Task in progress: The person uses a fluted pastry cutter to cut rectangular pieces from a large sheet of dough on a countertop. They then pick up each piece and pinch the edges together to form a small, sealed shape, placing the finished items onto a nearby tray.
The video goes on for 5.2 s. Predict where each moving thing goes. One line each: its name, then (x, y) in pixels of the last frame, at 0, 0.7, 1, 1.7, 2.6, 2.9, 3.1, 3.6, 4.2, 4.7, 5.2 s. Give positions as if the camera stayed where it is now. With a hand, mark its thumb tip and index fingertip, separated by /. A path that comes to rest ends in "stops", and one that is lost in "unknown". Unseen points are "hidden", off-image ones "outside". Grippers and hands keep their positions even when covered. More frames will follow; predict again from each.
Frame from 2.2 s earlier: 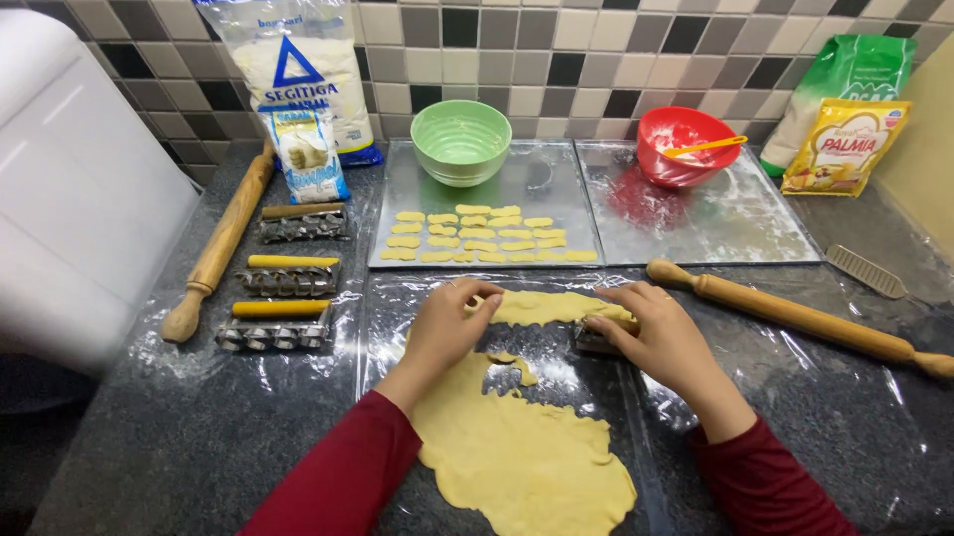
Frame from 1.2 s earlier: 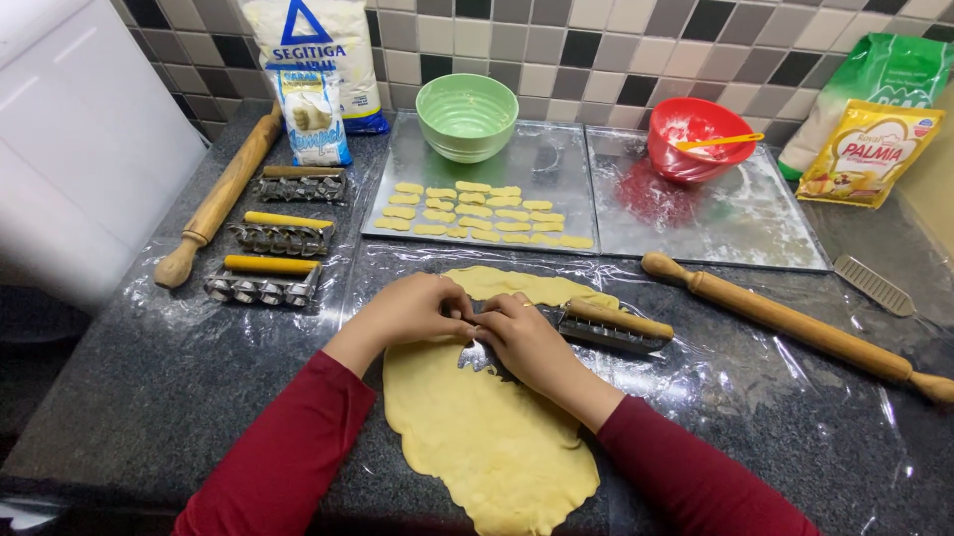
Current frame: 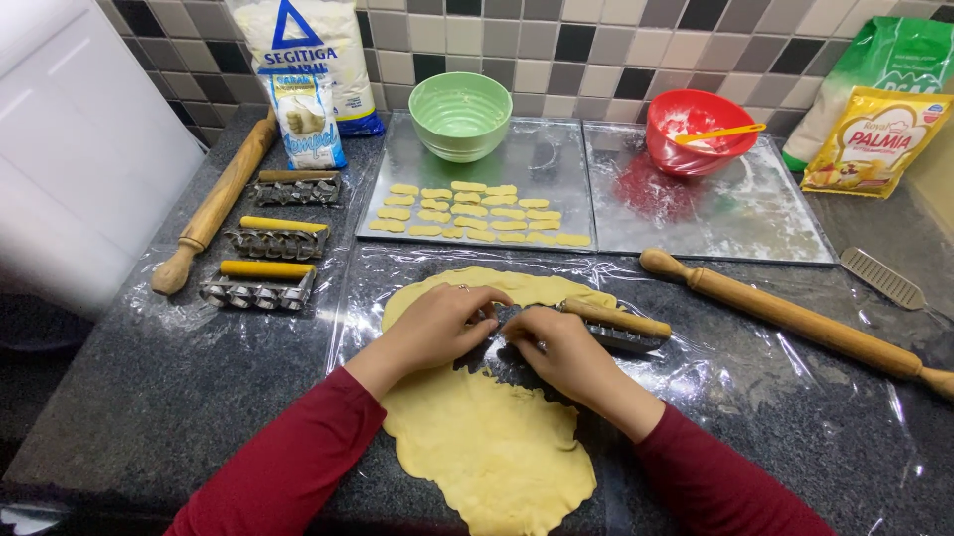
small cut dough piece: (514, 337) (512, 316) (516, 325) (518, 322) (514, 315) (512, 314) (501, 315) (511, 320) (506, 326) (511, 316) (509, 331)
left hand: (491, 325)/(505, 305) (518, 321)/(515, 303) (519, 324)/(507, 322) (522, 326)/(515, 322) (518, 323)/(515, 313) (511, 319)/(507, 320) (510, 317)/(508, 320) (505, 307)/(510, 308) (514, 326)/(511, 321) (499, 307)/(504, 313) (514, 324)/(516, 323)
right hand: (518, 341)/(509, 337) (525, 318)/(520, 306) (514, 339)/(515, 310) (529, 328)/(522, 310) (520, 322)/(518, 303) (515, 330)/(515, 309) (514, 329)/(512, 314) (514, 329)/(514, 306) (519, 325)/(515, 316) (521, 322)/(521, 298) (513, 324)/(512, 310)

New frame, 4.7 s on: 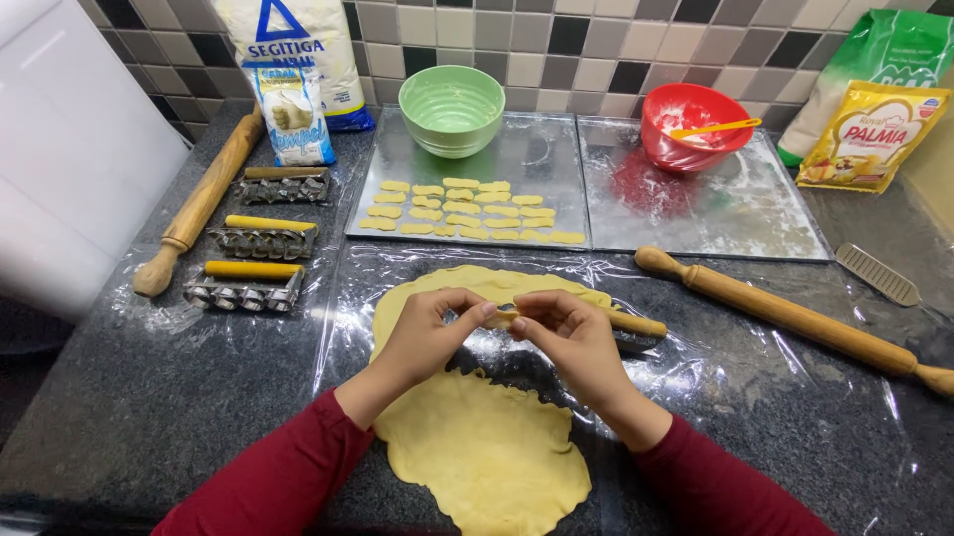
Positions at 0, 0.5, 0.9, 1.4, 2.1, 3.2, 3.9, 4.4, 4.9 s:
left hand: (492, 308)/(496, 314) (507, 325)/(509, 325) (496, 300)/(507, 310) (499, 308)/(501, 321) (502, 314)/(500, 313) (506, 312)/(502, 300) (499, 306)/(502, 294) (507, 326)/(507, 320) (508, 327)/(510, 317)
right hand: (513, 323)/(514, 299) (506, 325)/(504, 310) (512, 322)/(513, 309) (504, 328)/(504, 317) (505, 325)/(504, 314) (512, 326)/(512, 324) (513, 317)/(514, 319) stops

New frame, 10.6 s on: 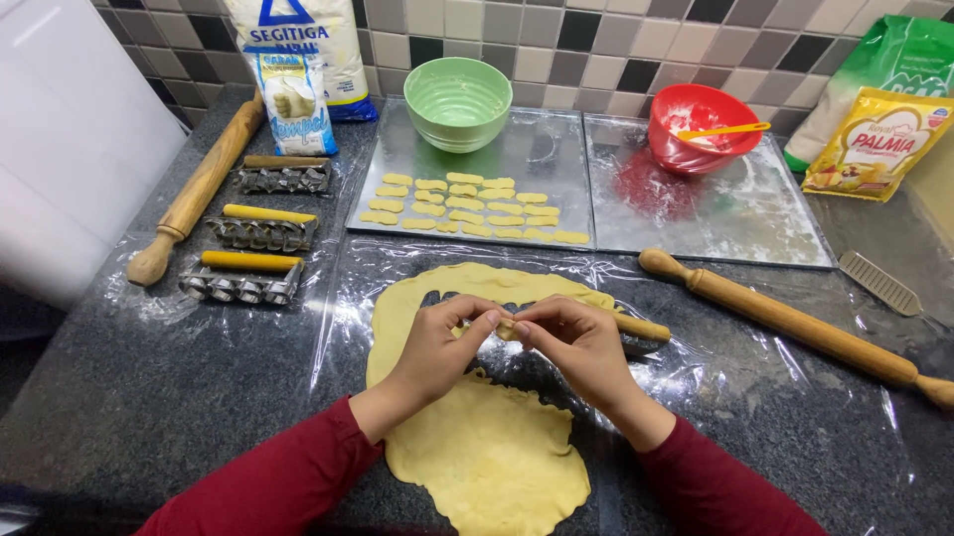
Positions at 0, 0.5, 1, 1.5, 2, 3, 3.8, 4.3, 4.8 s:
left hand: (503, 316)/(509, 315) (515, 323)/(512, 317) (514, 329)/(503, 323) (502, 314)/(499, 310) (497, 303)/(503, 307) (499, 305)/(501, 305) (507, 321)/(511, 295) (507, 321)/(503, 298) (513, 331)/(510, 316)
right hand: (516, 327)/(515, 317) (516, 326)/(516, 314) (519, 329)/(521, 319) (525, 319)/(521, 311) (509, 336)/(501, 327) (516, 322)/(513, 320) (498, 334)/(500, 314) (519, 315)/(520, 306) (520, 320)/(519, 308)

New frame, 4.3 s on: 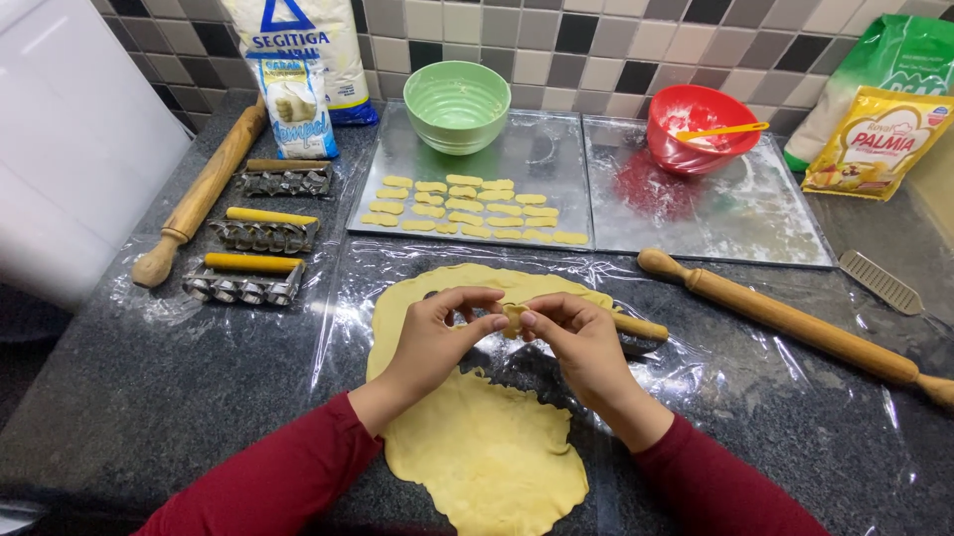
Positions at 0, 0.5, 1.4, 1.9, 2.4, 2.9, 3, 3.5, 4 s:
small cut dough piece: (513, 319) (517, 320) (514, 323) (508, 331) (507, 333) (504, 335) (503, 336) (503, 337) (510, 332)
left hand: (506, 320)/(502, 299) (512, 330)/(510, 315) (512, 338)/(512, 322) (506, 335)/(509, 328) (506, 336)/(510, 330) (506, 339)/(511, 333) (507, 340)/(512, 336) (507, 339)/(511, 335) (511, 333)/(501, 340)
right hand: (519, 315)/(519, 306) (519, 320)/(518, 308) (523, 318)/(520, 302) (522, 323)/(517, 319) (520, 327)/(514, 319) (516, 333)/(511, 331) (518, 334)/(511, 333) (516, 336)/(509, 328) (520, 329)/(519, 324)

